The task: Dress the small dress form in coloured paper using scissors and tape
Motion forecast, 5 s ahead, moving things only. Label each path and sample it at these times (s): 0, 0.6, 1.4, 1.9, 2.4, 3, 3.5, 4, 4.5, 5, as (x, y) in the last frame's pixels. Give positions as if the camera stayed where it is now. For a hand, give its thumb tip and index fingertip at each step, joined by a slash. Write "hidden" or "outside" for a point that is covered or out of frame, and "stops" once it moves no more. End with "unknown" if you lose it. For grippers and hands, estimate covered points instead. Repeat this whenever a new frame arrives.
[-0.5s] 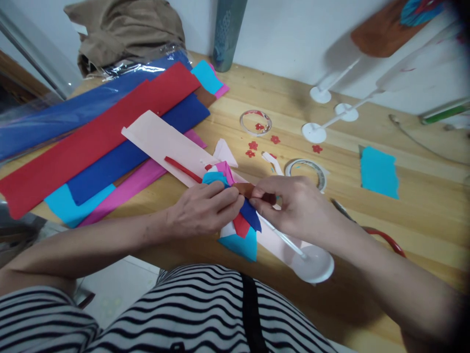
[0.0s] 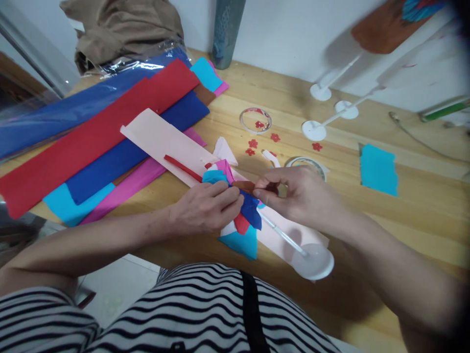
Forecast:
small dress form in turquoise, magenta and multicoloured paper: (245, 205) (251, 207) (255, 207) (254, 208) (255, 208) (251, 206) (249, 207) (243, 205) stops
left hand: (236, 203)/(238, 201) (243, 203)/(240, 203) (245, 204)/(244, 200) (240, 202)/(242, 200) (242, 199)/(241, 199) (239, 200)/(237, 200) (239, 199)/(236, 200) (225, 193)/(224, 198) (229, 214)/(238, 204) (230, 214)/(237, 201)

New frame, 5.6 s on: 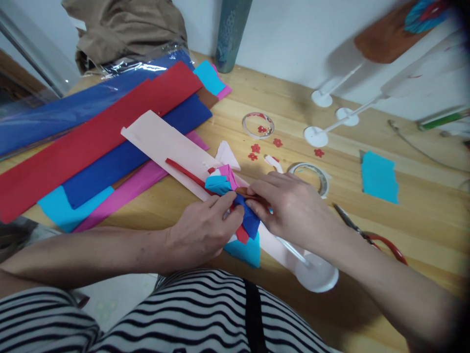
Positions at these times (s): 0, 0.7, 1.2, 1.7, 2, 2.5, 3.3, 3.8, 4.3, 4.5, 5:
left hand: (223, 216)/(238, 208) (223, 214)/(232, 215) (220, 209)/(223, 215) (210, 189)/(218, 196) (211, 183)/(221, 188) unknown
right hand: (249, 196)/(246, 198) (247, 199)/(235, 196) (228, 217)/(242, 205) (228, 223)/(233, 203) (248, 212)/(230, 201) (261, 211)/(246, 221) (269, 226)/(271, 224) (267, 215)/(264, 222) (261, 207)/(262, 212) (260, 210)/(261, 221) (260, 210)/(260, 221)

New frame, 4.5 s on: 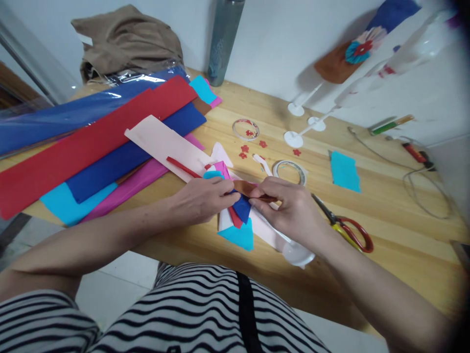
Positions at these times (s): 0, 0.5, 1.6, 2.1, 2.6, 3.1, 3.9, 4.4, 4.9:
small dress form in turquoise, magenta and multicoloured paper: (241, 203) (240, 203) (240, 204) (239, 204) (236, 201) (235, 200) (248, 180) (267, 155) (284, 144)
left hand: (220, 198)/(228, 200) (225, 198)/(232, 198) stops
right hand: (252, 196)/(253, 205) (252, 196)/(252, 205) (248, 199)/(250, 211) (246, 201)/(238, 207) (247, 199)/(240, 205) (253, 205)/(248, 214) (258, 202)/(287, 217) (261, 187)/(254, 176) (262, 174)/(255, 148)

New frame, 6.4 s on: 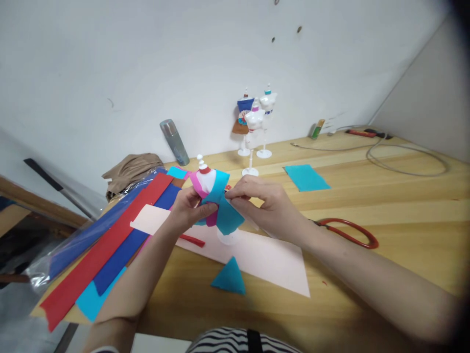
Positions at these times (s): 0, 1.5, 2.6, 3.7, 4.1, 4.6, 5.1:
small dress form in turquoise, magenta and multicoloured paper: (217, 204) (221, 202) (185, 197) (207, 197) (214, 200) (222, 190) (222, 186)
narrow pale pink paper strip: hidden hidden (260, 224) (264, 205) (274, 187) (260, 213) (255, 215)
left hand: (222, 208)/(219, 198) (229, 200)/(222, 190) (192, 190)/(189, 183) (213, 197)/(209, 184) (218, 189)/(218, 183) (227, 186)/(224, 177) (227, 183)/(224, 167)
right hand: (232, 195)/(224, 204) (226, 194)/(228, 198) (242, 199)/(245, 205) (251, 190)/(256, 192) (258, 179)/(265, 174) (274, 210)/(259, 201) (259, 207)/(256, 201)

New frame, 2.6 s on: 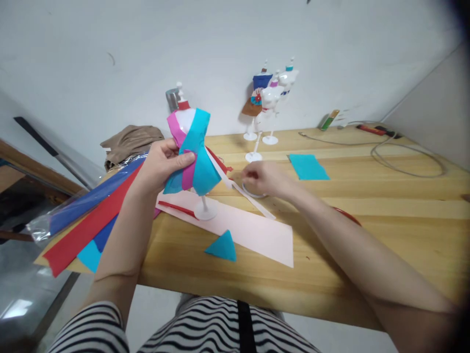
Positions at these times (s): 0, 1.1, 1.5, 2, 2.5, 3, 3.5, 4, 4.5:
small dress form in turquoise, magenta and multicoloured paper: (192, 165) (213, 169) (220, 173) (230, 163) (228, 162) (228, 164) (223, 166) (218, 162) (218, 162)
narrow pale pink paper strip: (257, 204) (264, 185) (282, 165) (265, 185) (257, 188) (242, 180) (234, 184) (225, 194) (221, 192)
left hand: (200, 157)/(196, 154) (219, 168)/(215, 158) (226, 161)/(224, 159) (236, 158)/(231, 152) (235, 158)/(231, 143) (228, 154)/(230, 154) (202, 137)/(221, 156) (199, 168)/(192, 176) (208, 185)/(202, 187)
right hand: (244, 178)/(247, 184) (255, 170)/(260, 172) (269, 153)/(275, 151) (285, 181)/(269, 173) (267, 180)/(263, 175) (247, 168)/(251, 171) (243, 173)/(243, 177) (238, 182)/(236, 188) (238, 182)/(235, 185)

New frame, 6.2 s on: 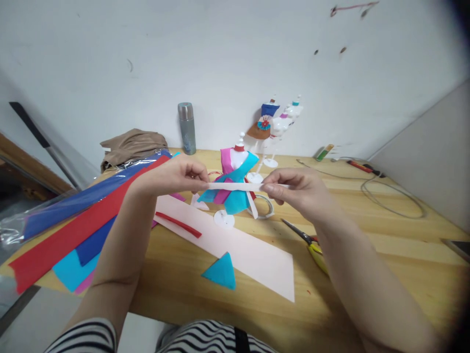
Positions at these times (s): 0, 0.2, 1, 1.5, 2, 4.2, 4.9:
small dress form in turquoise, magenta and multicoloured paper: (233, 181) (233, 181) (233, 181) (233, 181) (233, 181) hidden (206, 225)
narrow pale pink paper strip: (235, 186) (235, 191) (252, 221) (267, 218) (263, 222) (262, 263) (247, 217)
left hand: (211, 189)/(202, 193) (208, 198)/(202, 202) (243, 232)/(235, 236) (256, 215)/(249, 217) (250, 237)/(229, 237) unknown
right hand: (258, 188)/(263, 192) (263, 187)/(268, 196) (252, 217)/(261, 224) (268, 216)/(275, 222) (279, 214)/(290, 218) (276, 234)/(281, 249) (263, 187)/(265, 195)

